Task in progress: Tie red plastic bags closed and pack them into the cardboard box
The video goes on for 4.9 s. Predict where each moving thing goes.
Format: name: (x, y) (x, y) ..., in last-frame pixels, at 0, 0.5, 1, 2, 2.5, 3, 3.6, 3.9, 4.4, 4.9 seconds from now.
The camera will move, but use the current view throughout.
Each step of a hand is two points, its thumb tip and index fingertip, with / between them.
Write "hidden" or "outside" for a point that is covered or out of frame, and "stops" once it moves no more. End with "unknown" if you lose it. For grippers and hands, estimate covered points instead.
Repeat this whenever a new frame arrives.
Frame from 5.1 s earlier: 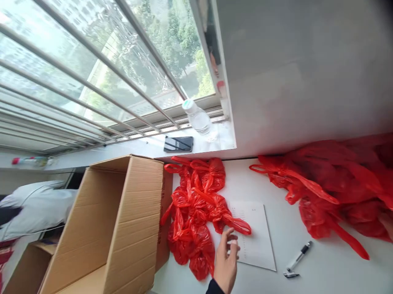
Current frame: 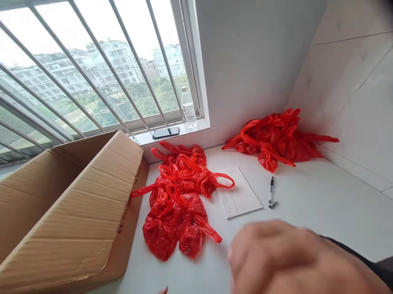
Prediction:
red plastic bag of wrapped candies: (268, 158) (268, 158) (267, 150) (229, 241) (230, 238) (231, 236) (230, 237) (229, 239) (225, 235) (228, 244)

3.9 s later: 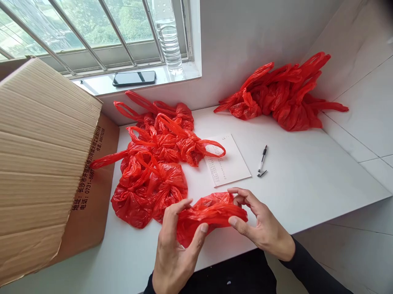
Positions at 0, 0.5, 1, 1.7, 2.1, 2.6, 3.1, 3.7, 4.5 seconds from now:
red plastic bag of wrapped candies: (211, 215) (206, 215) (209, 220) (202, 226) (196, 222) (194, 219) (202, 216) (202, 217) (202, 220)
left hand: (196, 219)/(190, 207) (166, 221)/(165, 219) (197, 226)/(177, 220) unknown
right hand: (233, 216)/(231, 200) (256, 212)/(261, 200) (222, 229)/(220, 235) (226, 220)/(220, 221) (212, 215)/(203, 203) (201, 210)/(196, 209) (209, 200)/(207, 200) (203, 201)/(201, 199) (208, 226)/(206, 219)

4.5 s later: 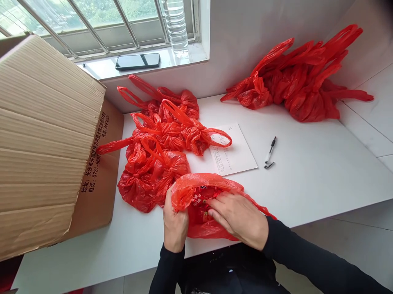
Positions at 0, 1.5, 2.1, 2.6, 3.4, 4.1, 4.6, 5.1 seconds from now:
red plastic bag of wrapped candies: (206, 207) (220, 211) (220, 209) (221, 208) (217, 208) stops
left hand: (188, 192)/(184, 181) (191, 197)/(195, 201) (180, 195)/(182, 184) (190, 197)/(193, 189) (182, 204)/(180, 193) (179, 208)/(176, 195) stops
right hand: (212, 213)/(209, 206) (237, 201)/(228, 201) (233, 196)/(231, 185) (240, 191)/(239, 188) (230, 191)/(222, 183) (228, 199)/(219, 195) (225, 195)/(216, 182) (220, 200)/(210, 188)

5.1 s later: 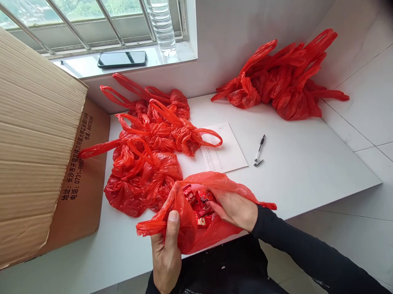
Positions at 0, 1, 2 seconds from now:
red plastic bag of wrapped candies: (206, 211) (223, 227) (197, 228)
left hand: (169, 213)/(166, 201) (131, 235)/(165, 232) (227, 245)/(221, 263)

